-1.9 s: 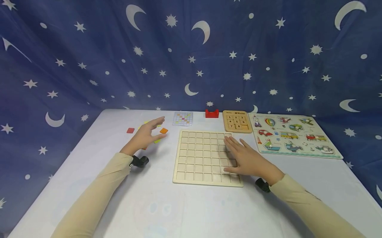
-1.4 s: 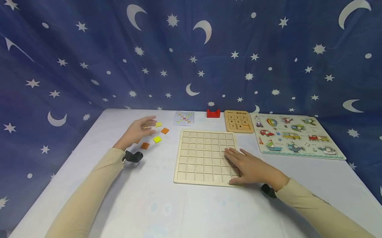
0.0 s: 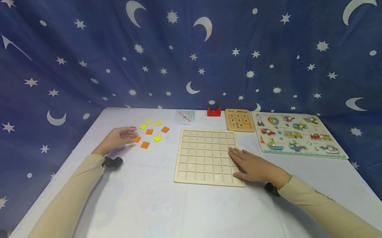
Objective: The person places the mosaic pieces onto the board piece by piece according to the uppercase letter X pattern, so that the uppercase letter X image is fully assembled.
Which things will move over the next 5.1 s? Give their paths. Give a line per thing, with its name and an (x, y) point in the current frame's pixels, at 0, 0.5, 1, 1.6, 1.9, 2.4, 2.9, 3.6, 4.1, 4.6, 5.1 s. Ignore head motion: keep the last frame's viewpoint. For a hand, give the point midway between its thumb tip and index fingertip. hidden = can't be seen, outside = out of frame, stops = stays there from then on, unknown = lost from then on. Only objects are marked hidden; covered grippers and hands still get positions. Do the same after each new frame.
orange square tile: (137, 139) (137, 139) (136, 140) (136, 140) (137, 140) (137, 140) (140, 137) (160, 131) (175, 129) (186, 132) (192, 135)
left hand: (135, 135) (136, 135) (136, 138) (135, 141) (135, 141) (135, 140) (139, 138) (159, 133) (175, 130) (185, 132) (192, 136)

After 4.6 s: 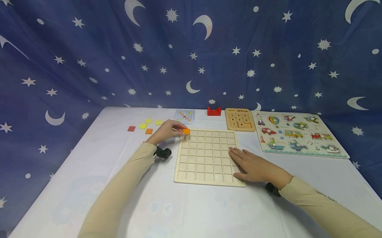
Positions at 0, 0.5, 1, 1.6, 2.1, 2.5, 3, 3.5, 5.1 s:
orange square tile: (186, 132) (192, 135) (193, 137) stops
left hand: (185, 132) (192, 136) (193, 138) (193, 139) (192, 139) (192, 137) (179, 130) (157, 124) (143, 143)

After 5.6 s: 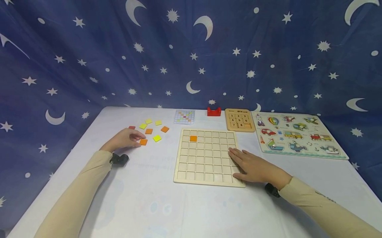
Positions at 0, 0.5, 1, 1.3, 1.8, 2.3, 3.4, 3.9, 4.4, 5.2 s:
orange square tile: (143, 142) (143, 142) (143, 142) (142, 141) (142, 140) (148, 137) (174, 134) (184, 138) (191, 141) (199, 144)
left hand: (142, 142) (142, 143) (141, 143) (141, 142) (141, 142) (147, 138) (173, 135) (182, 138) (190, 141) (198, 145)

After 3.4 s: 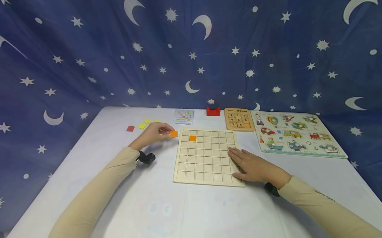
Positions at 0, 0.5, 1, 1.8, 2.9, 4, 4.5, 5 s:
orange square tile: (174, 134) (183, 138) (190, 140) (199, 143) stops
left hand: (172, 135) (182, 138) (190, 141) (198, 144) (198, 146) (189, 139) (169, 131) (150, 125)

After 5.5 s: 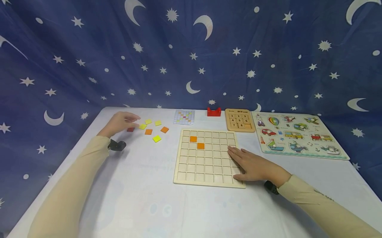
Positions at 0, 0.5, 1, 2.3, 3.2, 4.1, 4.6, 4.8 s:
red square tile: (130, 130) (130, 130) (131, 129) (135, 127) (166, 129) (197, 144) (204, 148) (205, 149)
left hand: (138, 122) (135, 124) (131, 129) (133, 128) (165, 130) (197, 145) (203, 149) (204, 151)

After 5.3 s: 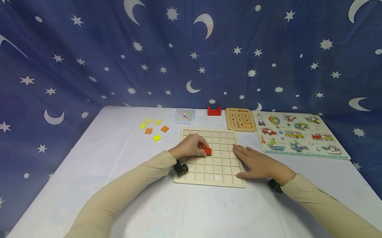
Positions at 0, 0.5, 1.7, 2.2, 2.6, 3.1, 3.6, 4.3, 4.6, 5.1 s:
left hand: (207, 153) (208, 154) (205, 148) (183, 136) (162, 131) (154, 135) (157, 138) (160, 141) stops

